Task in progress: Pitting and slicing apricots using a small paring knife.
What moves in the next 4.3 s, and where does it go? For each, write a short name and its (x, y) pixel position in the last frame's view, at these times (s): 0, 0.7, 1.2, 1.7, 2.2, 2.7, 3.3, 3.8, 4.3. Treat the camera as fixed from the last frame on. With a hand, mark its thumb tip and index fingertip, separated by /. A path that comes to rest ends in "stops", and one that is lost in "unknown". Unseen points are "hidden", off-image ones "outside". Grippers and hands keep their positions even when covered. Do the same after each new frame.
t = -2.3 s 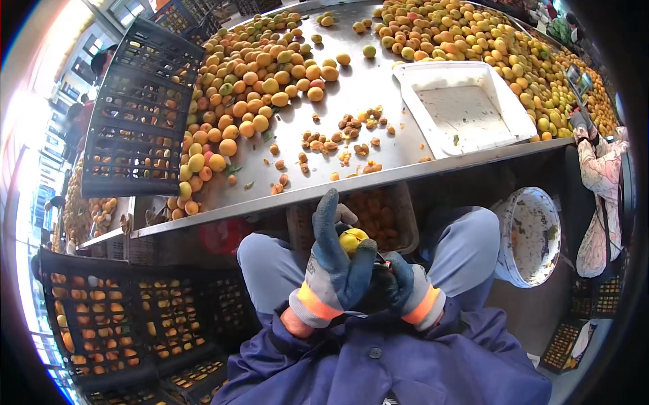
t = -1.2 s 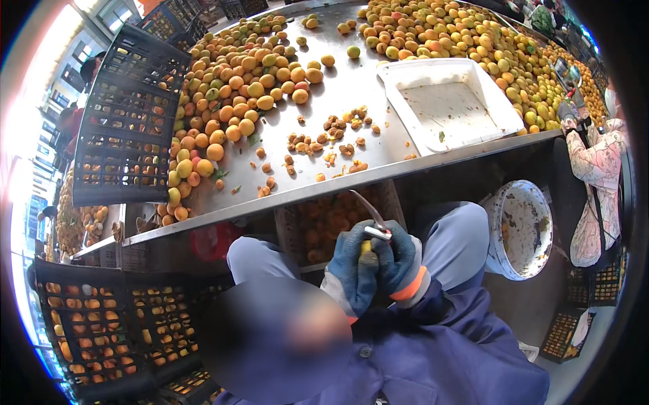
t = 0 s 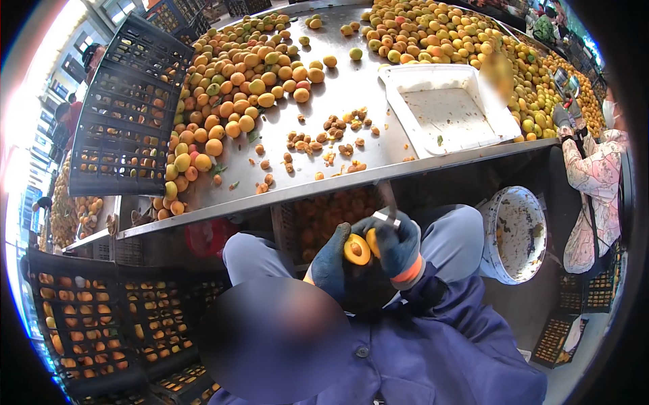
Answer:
red-handled curved paring knife: (388, 218) (366, 221) (343, 239) (348, 243) (350, 233) (351, 251) (352, 254) (385, 244) (445, 199)
yellow apricot: (359, 249) (351, 225) hidden hidden hidden hidden hidden (360, 252) (355, 246)
left hand: (357, 229)/(378, 219) (353, 227)/(350, 209) (334, 232)/(349, 213) (338, 224)/(344, 240) (335, 224)/(341, 232) (348, 242)/(358, 232) (358, 236)/(365, 221) (355, 235)/(380, 224) (364, 252)/(358, 238)
right hand: (362, 233)/(363, 232) (353, 234)/(361, 215) (340, 247)/(343, 236) (342, 251)/(341, 233) (341, 252)/(350, 231) (342, 259)/(346, 238) (355, 251)/(351, 239) (368, 239)/(368, 233) (428, 201)/(411, 212)

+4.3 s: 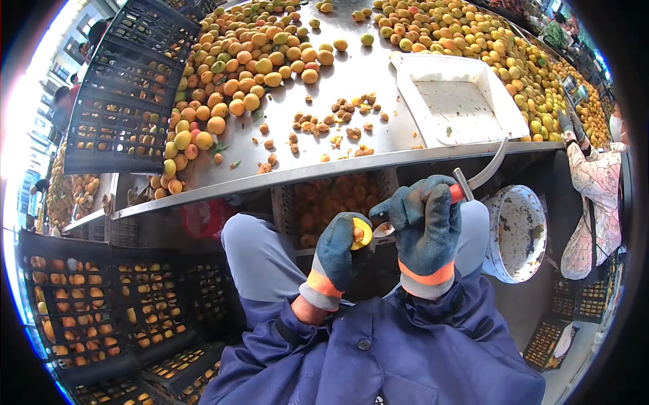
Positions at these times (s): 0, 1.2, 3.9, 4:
red-handled curved paring knife: (458, 189) (410, 227) (431, 164) (427, 160)
yellow apricot: (359, 233) (334, 219) (305, 156) (337, 198)
left hand: (368, 240)/(363, 226) (348, 222)/(345, 211) (315, 161)/(317, 160) (348, 197)/(341, 188)
right hand: (442, 191)/(423, 200) (378, 226)/(368, 216) (400, 140)/(387, 143) (406, 142)/(388, 143)

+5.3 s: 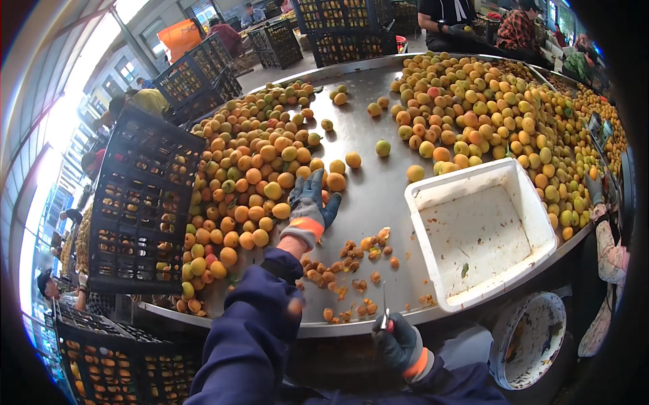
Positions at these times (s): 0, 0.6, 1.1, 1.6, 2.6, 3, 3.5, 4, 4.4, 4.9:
red-handled curved paring knife: (386, 321) (394, 315) (392, 317) (394, 320) (405, 324) (372, 370) (368, 385) (367, 387) (364, 387) (361, 384)
large orange apricot: hidden hidden (338, 223) (338, 223) (326, 278) (331, 350) (339, 364) (349, 373) stops
left hand: (335, 194)/(317, 170) (339, 178)/(327, 162) (316, 191)/(315, 179) (311, 156)/(304, 144) (329, 297)/(326, 258) (321, 363)/(334, 333) (321, 362)/(347, 350) (324, 369)/(354, 365) (324, 377)/(352, 368) (326, 374)/(349, 363)
right hand: (379, 332)/(376, 328) (389, 330)/(385, 326) (382, 330)/(379, 326) (387, 334)/(382, 329) (397, 336)/(394, 332) (368, 381)/(362, 374) (366, 395)/(360, 390) (365, 396)/(362, 389) (354, 396)/(364, 387) (354, 394)/(355, 379)

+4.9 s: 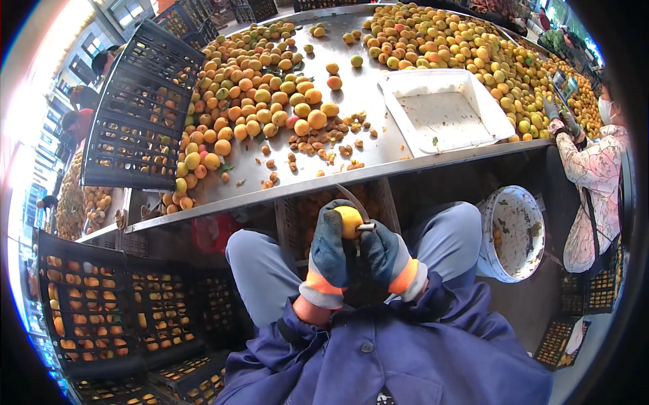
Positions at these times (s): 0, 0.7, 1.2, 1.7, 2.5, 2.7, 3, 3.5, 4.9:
red-handled curved paring knife: (366, 225) (379, 242) (366, 238) (368, 240) (371, 254) (378, 252) (374, 259) (376, 267) (371, 266)
large orange apricot: (348, 222) (336, 217) (345, 218) (351, 222) (352, 236) (362, 235) (358, 240) (354, 246) (351, 249)
left hand: (331, 211)/(350, 205) (312, 210)/(345, 200) (321, 213)/(354, 207) (332, 216)/(361, 209) (351, 238)/(344, 202) (365, 241)/(362, 212) (353, 241)/(359, 205) (355, 254)/(336, 196) (357, 248)/(349, 212)
right hand: (362, 234)/(359, 225) (380, 253)/(373, 256) (364, 250)/(366, 242) (363, 250)/(364, 233) (361, 274)/(366, 257) (364, 269)/(368, 246) (362, 268)/(362, 247) (371, 276)/(373, 262) (368, 276)/(369, 268)

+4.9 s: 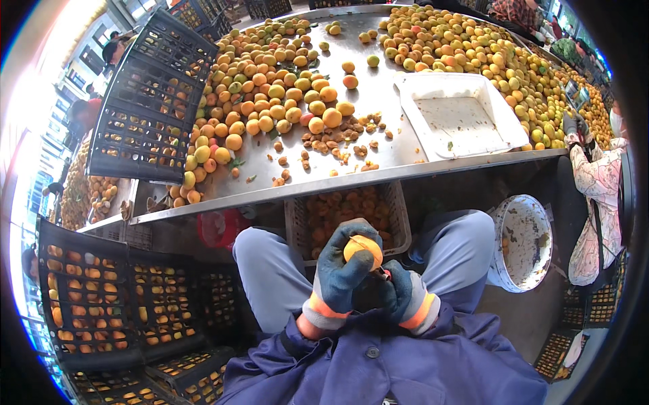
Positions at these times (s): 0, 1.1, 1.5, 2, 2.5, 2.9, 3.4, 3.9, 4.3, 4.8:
red-handled curved paring knife: (381, 270) (406, 224) (385, 242) (408, 213) (391, 221) (392, 236) (442, 201) (436, 172) (425, 142) (419, 131)
large orange apricot: (363, 252) (391, 250) (379, 246) (367, 244) (373, 242) (372, 251) (359, 235) (361, 201) (361, 168) (354, 163)
left hand: (369, 252)/(363, 214) (387, 272)/(389, 229) (387, 241)/(385, 219) (351, 223)/(377, 220) (363, 229)/(371, 218) (361, 226)/(377, 215) (357, 232)/(367, 222) (358, 200)/(364, 182) (369, 168)/(364, 150) (358, 159)/(358, 154)
right hand: (378, 280)/(379, 272) (391, 241)/(391, 227) (375, 245)/(381, 235) (395, 219)/(393, 210) (379, 229)/(381, 220) (377, 239)/(379, 231) (420, 201)/(415, 200) (414, 169)/(410, 169) (409, 138)/(406, 139) (402, 127)/(399, 125)

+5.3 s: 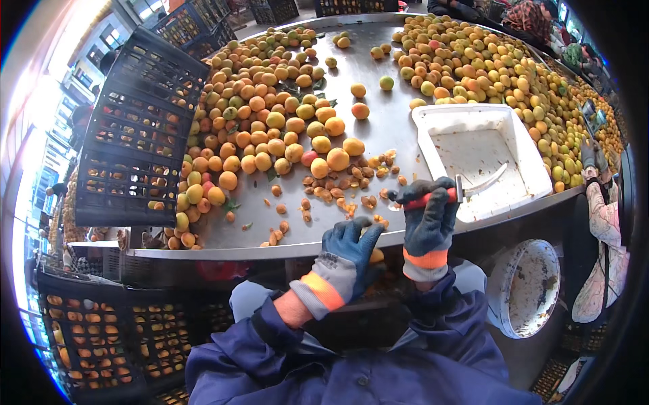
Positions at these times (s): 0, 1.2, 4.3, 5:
red-handled curved paring knife: (452, 193) (364, 243) stops
orange apricot: (319, 168) (342, 240) (346, 217) (339, 216)
left hand: (378, 253)/(378, 227) (321, 221)/(353, 225) (349, 210)/(329, 169) (347, 213)/(332, 174)
right hand: (440, 191)/(434, 180) (362, 253)/(361, 246) (364, 248)/(371, 242) (364, 251)/(366, 241)

